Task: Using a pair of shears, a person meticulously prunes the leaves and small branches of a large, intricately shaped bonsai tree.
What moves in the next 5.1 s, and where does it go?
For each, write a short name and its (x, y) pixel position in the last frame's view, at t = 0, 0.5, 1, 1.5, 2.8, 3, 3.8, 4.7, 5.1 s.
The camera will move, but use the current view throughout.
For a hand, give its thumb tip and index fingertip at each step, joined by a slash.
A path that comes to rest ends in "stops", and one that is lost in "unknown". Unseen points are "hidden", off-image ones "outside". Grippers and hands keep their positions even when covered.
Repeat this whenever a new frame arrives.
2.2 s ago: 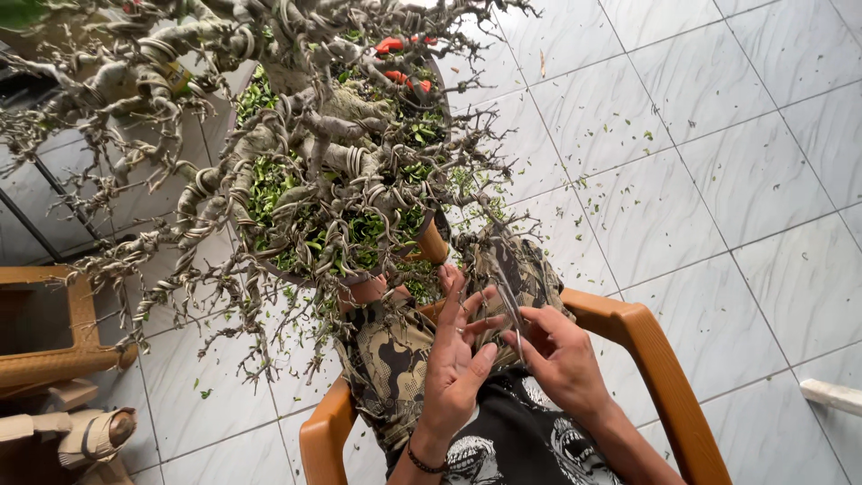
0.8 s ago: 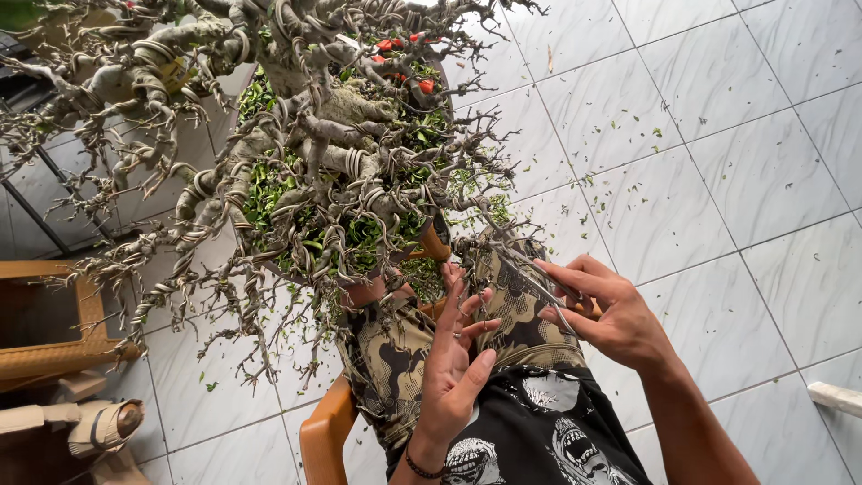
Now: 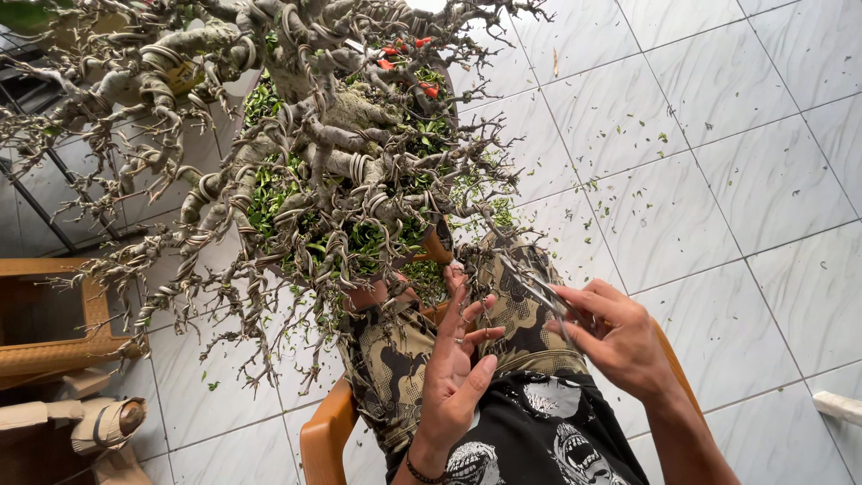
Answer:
silver metal bonsai shears: (541, 295) (527, 300) (525, 299) (511, 313) (520, 302) (507, 307) (509, 303) (568, 317) (573, 315)
left hand: (490, 351)/(462, 286) (474, 347)/(468, 299) (470, 348)/(491, 336) (486, 363)/(490, 363) (467, 351)/(464, 318) (465, 347)/(462, 314) (467, 348)/(467, 314) (462, 329)/(452, 316) (487, 349)/(479, 329)
right hand: (549, 329)/(550, 283) (529, 342)/(536, 289) (533, 335)/(538, 304) (511, 350)/(526, 305) (523, 335)/(539, 305) (501, 342)/(525, 303) (508, 335)/(526, 300) (583, 349)/(556, 323) (595, 356)/(575, 313)

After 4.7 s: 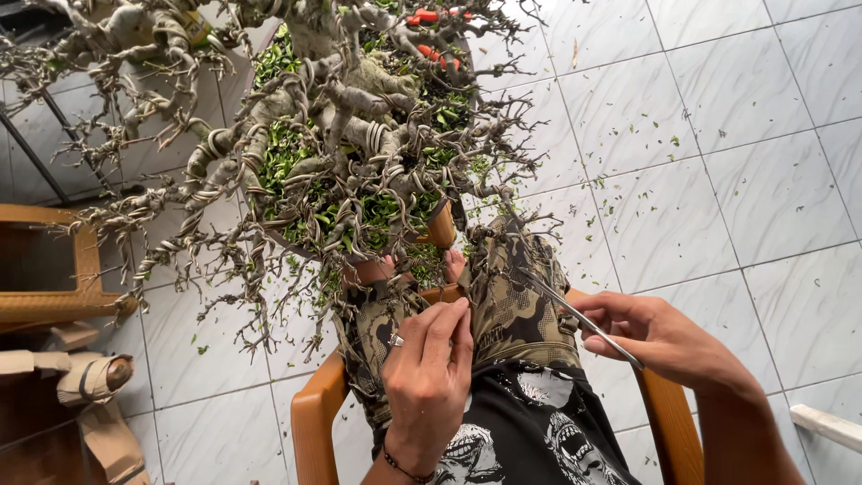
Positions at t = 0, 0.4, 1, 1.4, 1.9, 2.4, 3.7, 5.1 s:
silver metal bonsai shears: (572, 311) (579, 310) (539, 349) (518, 346) (518, 344) (517, 344) hidden (452, 347)
left hand: (469, 313)/(461, 299) (493, 335)/(487, 314) (498, 325)/(492, 306) (495, 328)/(492, 309) (494, 328)/(489, 310) (494, 332)/(491, 312) (511, 326)/(503, 305) (335, 380)/(334, 369)
right hand: (585, 344)/(560, 317) (598, 353)/(582, 308) (555, 385)/(519, 356) (539, 377)/(496, 351) (536, 372)/(491, 364) (540, 382)/(497, 368) (471, 396)/(460, 363) (426, 371)/(432, 343)

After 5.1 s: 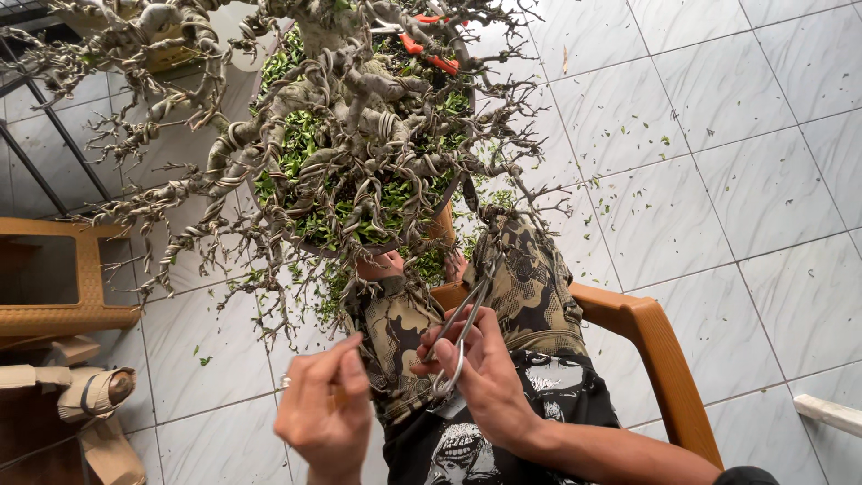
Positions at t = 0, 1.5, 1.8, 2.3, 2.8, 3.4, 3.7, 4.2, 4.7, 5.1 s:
silver metal bonsai shears: (465, 323) (514, 333) (525, 311) (530, 306) (531, 303) (520, 336) (535, 361) (602, 255) (542, 171) (530, 163)
left hand: (354, 355)/(352, 346) (410, 318)/(408, 287) (412, 315)/(410, 284) (411, 312)/(411, 282) (411, 313)/(412, 284) (410, 314)/(410, 285) (409, 313)/(411, 284) stops
right hand: (441, 345)/(445, 322) (504, 355)/(492, 328) (529, 336)/(497, 300) (542, 331)/(511, 303) (540, 333)/(508, 300) (521, 364)/(492, 333) (547, 396)/(512, 347) (618, 288)/(622, 238) (630, 165)/(571, 162) (620, 168)/(577, 177)

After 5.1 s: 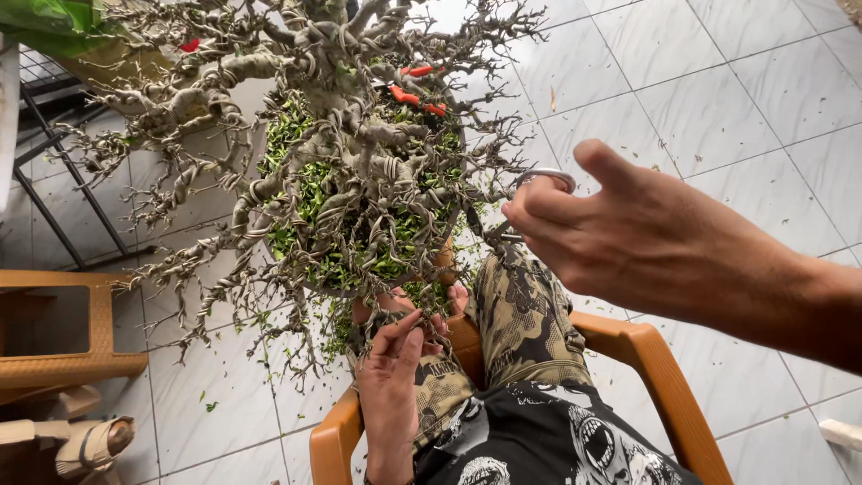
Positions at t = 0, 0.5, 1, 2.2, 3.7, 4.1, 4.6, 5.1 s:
silver metal bonsai shears: (523, 199) (524, 196) (527, 217) (584, 276) (557, 317) (587, 277) (555, 267) (545, 274)
right hand: (602, 201)/(565, 210) (584, 231)/(596, 238) (586, 233)/(549, 171) (614, 321)/(611, 260) (567, 351)/(562, 314) (611, 325)/(616, 261) (573, 309)/(567, 237) (572, 320)/(565, 254)

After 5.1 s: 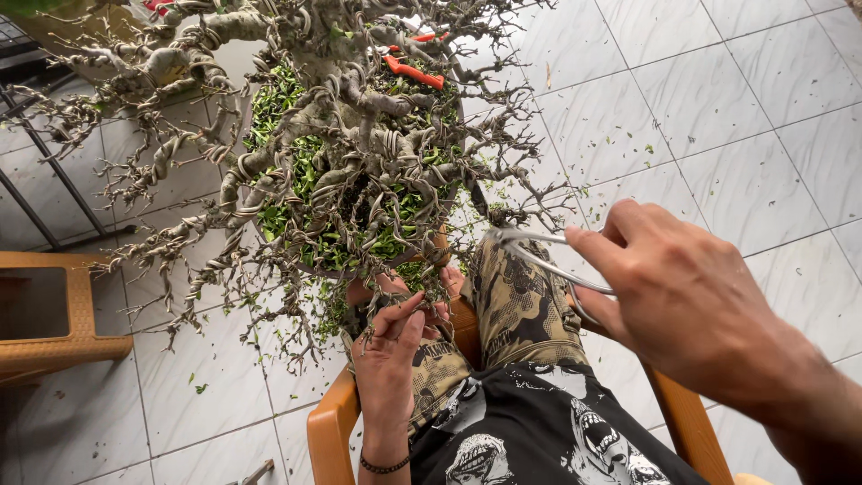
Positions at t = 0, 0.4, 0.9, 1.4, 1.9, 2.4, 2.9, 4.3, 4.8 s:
silver metal bonsai shears: (552, 255) (549, 255) (568, 237) (591, 222) (605, 243) (597, 253) (597, 253) (587, 240) (613, 237)
right hand: (579, 302)/(574, 234) (573, 297)/(572, 233) (638, 264)/(588, 225) (645, 241)/(620, 200) (662, 256)/(606, 241) (610, 269)/(590, 252) (596, 296)/(584, 250) (627, 238)/(580, 245) (620, 264)/(594, 226)

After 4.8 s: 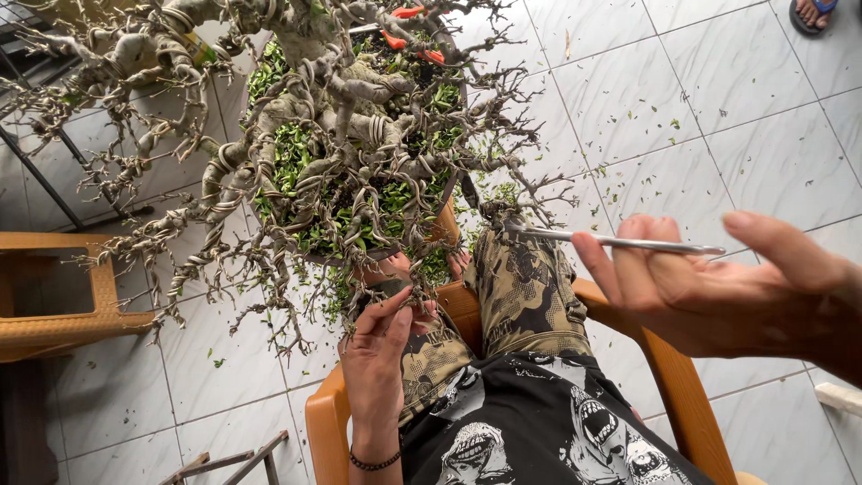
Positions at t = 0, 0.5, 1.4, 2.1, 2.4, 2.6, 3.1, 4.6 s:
silver metal bonsai shears: (606, 241) (595, 245) (575, 244) (559, 241) (579, 254) (605, 261) (591, 265) (703, 277)
left hand: (407, 313)/(409, 292) (409, 312)/(410, 291) (492, 356)/(484, 329) (539, 328)/(510, 293) (573, 256)/(559, 226) (565, 260)/(563, 219) (581, 256)/(554, 215) (528, 361)/(533, 345)
right hand: (613, 271)/(585, 230) (611, 256)/(563, 233) (600, 274)/(551, 246) (573, 300)/(546, 244) (589, 323)/(584, 282) (622, 347)/(575, 307) (692, 319)/(601, 264) (831, 324)/(814, 295)

